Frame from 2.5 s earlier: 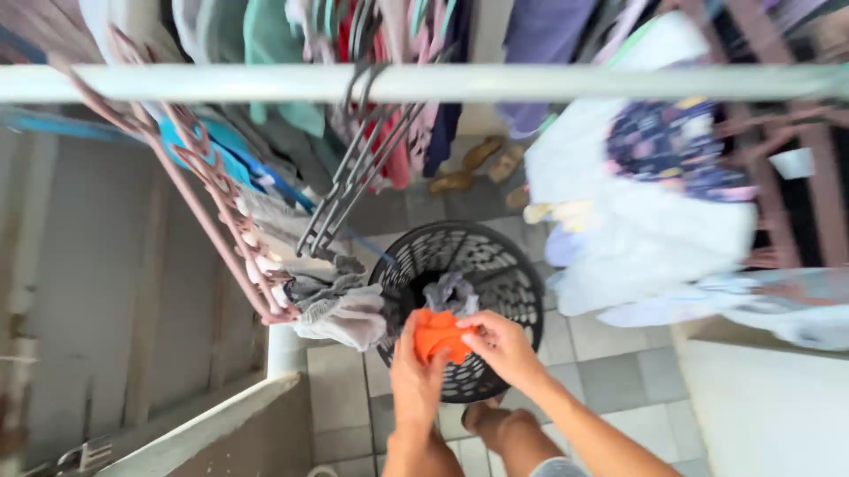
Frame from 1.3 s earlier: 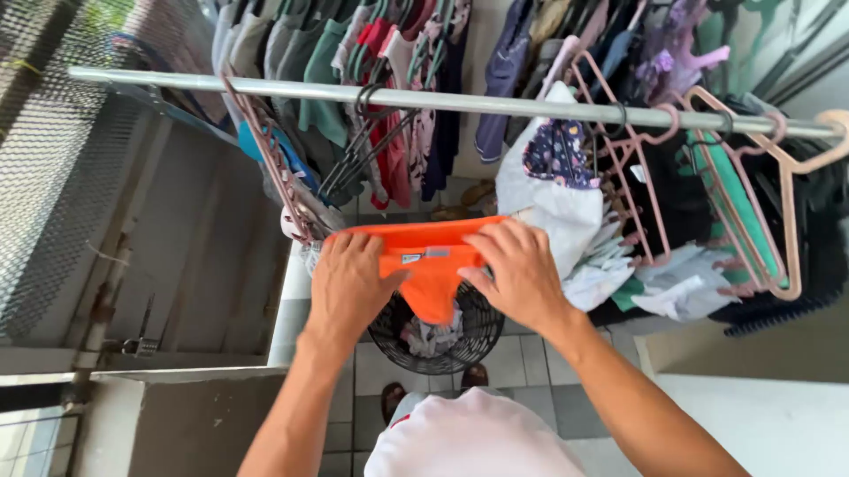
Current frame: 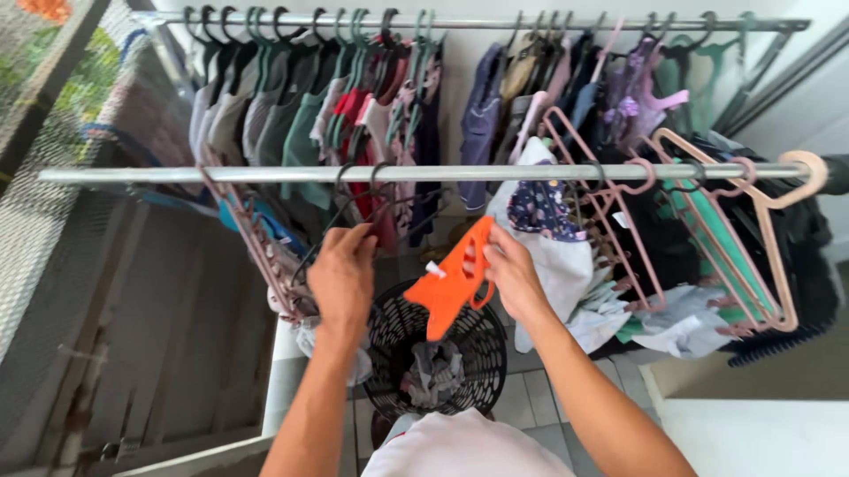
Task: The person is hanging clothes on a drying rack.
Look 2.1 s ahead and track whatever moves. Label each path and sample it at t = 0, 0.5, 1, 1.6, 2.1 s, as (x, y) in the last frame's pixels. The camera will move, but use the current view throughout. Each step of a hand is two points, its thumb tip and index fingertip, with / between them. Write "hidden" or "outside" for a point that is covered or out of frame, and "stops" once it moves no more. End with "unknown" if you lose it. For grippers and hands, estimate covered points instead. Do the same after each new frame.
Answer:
orange underwear: (454, 281) (435, 224) (448, 243) (424, 241) (424, 241)
thin black hanger: (365, 219) (412, 208) (417, 210) (415, 206) (400, 230)
left hand: (371, 236)/(367, 226) (393, 230)/(391, 219) (394, 230)/(392, 219) (401, 236)/(394, 223) (389, 267)/(379, 248)
right hand: (487, 246)/(477, 227) (456, 192)/(446, 180) (471, 201)/(453, 185) (478, 248)/(477, 229) (481, 341)/(473, 338)

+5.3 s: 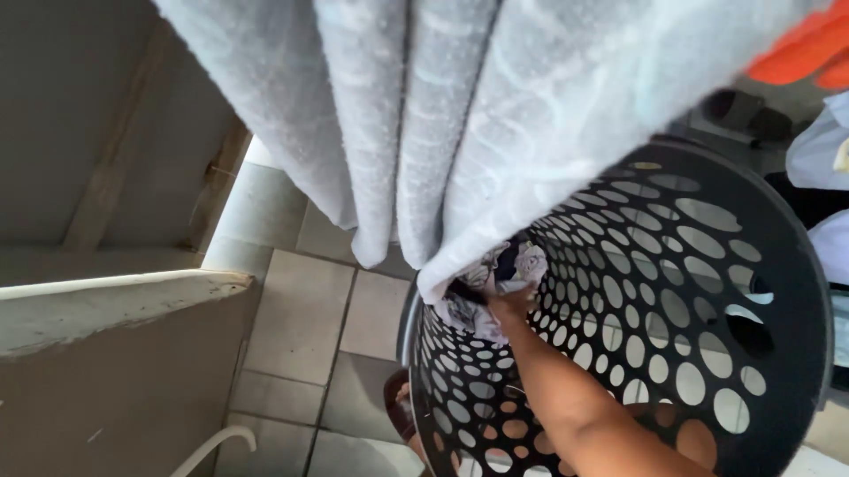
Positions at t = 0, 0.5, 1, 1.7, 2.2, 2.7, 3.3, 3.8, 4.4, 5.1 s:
pale lavender underwear: hidden (488, 292) (469, 314) hidden hidden hidden hidden hidden hidden hidden
right hand: (498, 276)/(502, 276) (532, 280)/(508, 276) (490, 250)/(479, 246) unknown

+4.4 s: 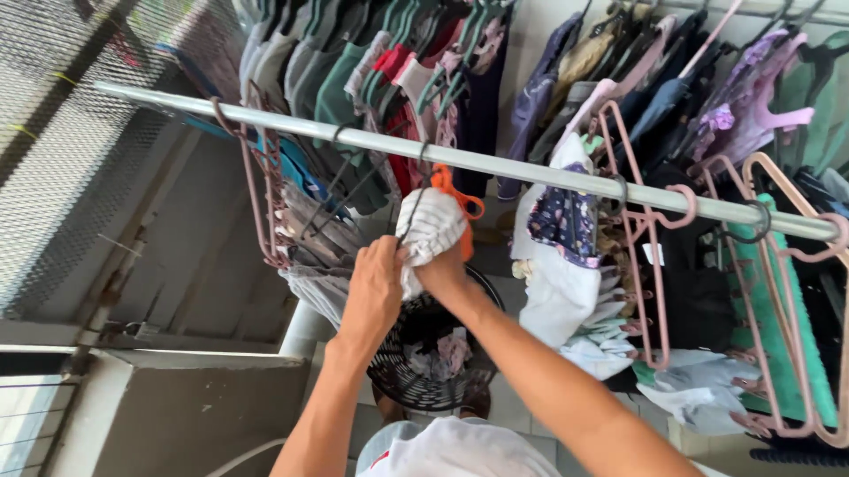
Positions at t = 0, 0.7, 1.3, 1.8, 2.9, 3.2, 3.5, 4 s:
white striped underwear: (430, 228) (423, 216) (448, 240) (452, 239) (454, 230) (446, 238) (449, 245) (442, 228)
thin black hanger: (415, 205) (428, 203) (432, 210) (438, 206) (437, 205) (435, 207) (438, 207) (420, 213)
left hand: (402, 252)/(397, 252) (407, 254)/(405, 249) (414, 255)/(407, 258) (417, 256)/(411, 255) (418, 255)/(415, 246) (418, 255)/(413, 248) (421, 256)/(417, 249) (385, 275)/(377, 259)
right hand: (405, 245)/(407, 230) (409, 214)/(415, 216) (465, 210)/(473, 206) (475, 245)/(470, 241) (431, 271)/(436, 248) (470, 209)/(477, 205) (466, 202)/(468, 192) (474, 274)/(471, 267)

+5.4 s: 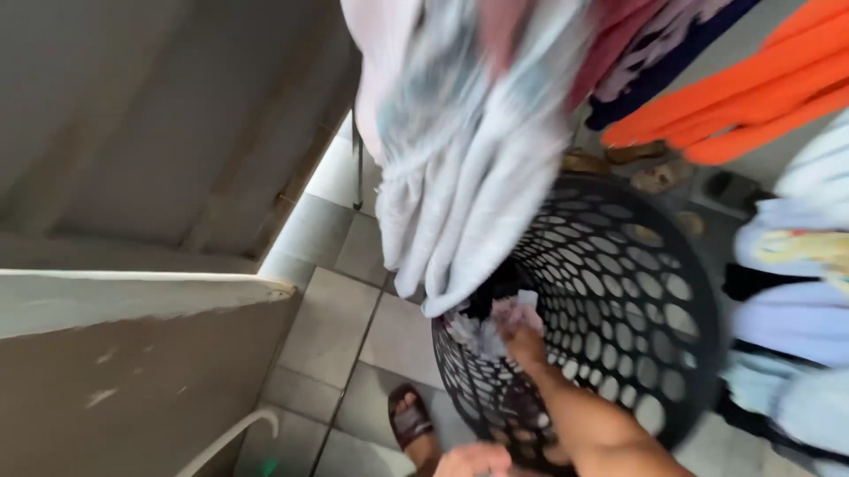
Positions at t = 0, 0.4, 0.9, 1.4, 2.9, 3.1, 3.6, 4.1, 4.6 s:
pale lavender underwear: (480, 331) (594, 327) outside outside hidden hidden hidden hidden outside
left hand: (499, 466)/(497, 455) (565, 458)/(561, 438) outside outside unknown
right hand: (503, 327)/(503, 326) (678, 400)/(643, 388) outside outside unknown

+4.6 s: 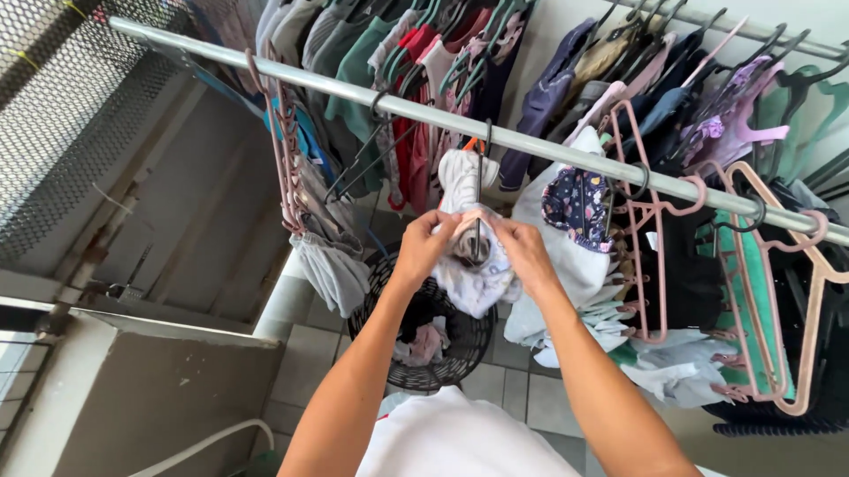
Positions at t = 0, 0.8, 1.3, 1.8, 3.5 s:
pale lavender underwear: (474, 265) (476, 261) (467, 249) (511, 273) hidden
thin black hanger: (480, 192) (480, 192) (481, 187) (502, 194) hidden
left hand: (456, 218)/(454, 232) (443, 283)/(434, 272) (440, 309)/(434, 302) (374, 318)/(373, 312) (396, 360)/(390, 360)
right hand: (491, 223)/(485, 240) (500, 285)/(500, 267) (469, 196)/(485, 196) (529, 207)/(542, 220) (410, 342)/(414, 334)

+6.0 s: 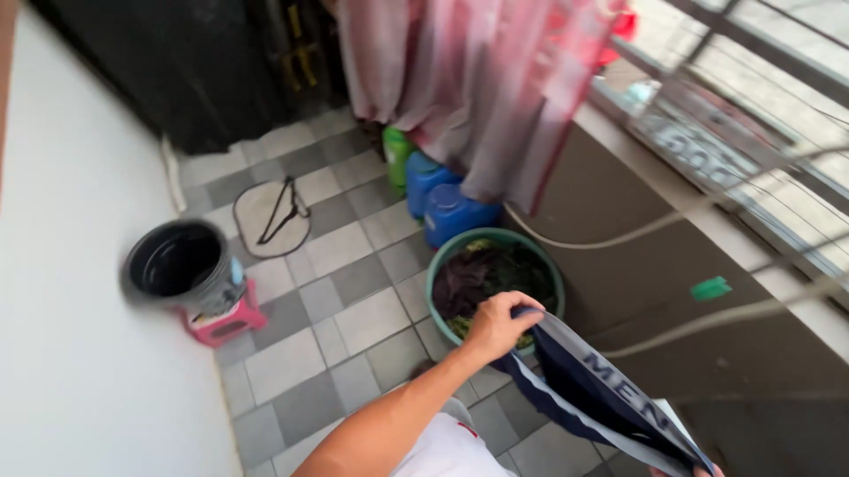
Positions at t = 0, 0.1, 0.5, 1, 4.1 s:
navy men's briefs: (590, 395) (575, 384) (426, 271) (346, 223) hidden
left hand: (538, 314)/(535, 306) (510, 303)/(508, 296) (315, 200)/(314, 199) (222, 207)/(222, 209) unknown
right hand: (648, 444)/(675, 439) (643, 437)/(669, 431) (515, 264)/(515, 252) (404, 186)/(399, 184) (296, 222)/(304, 229)

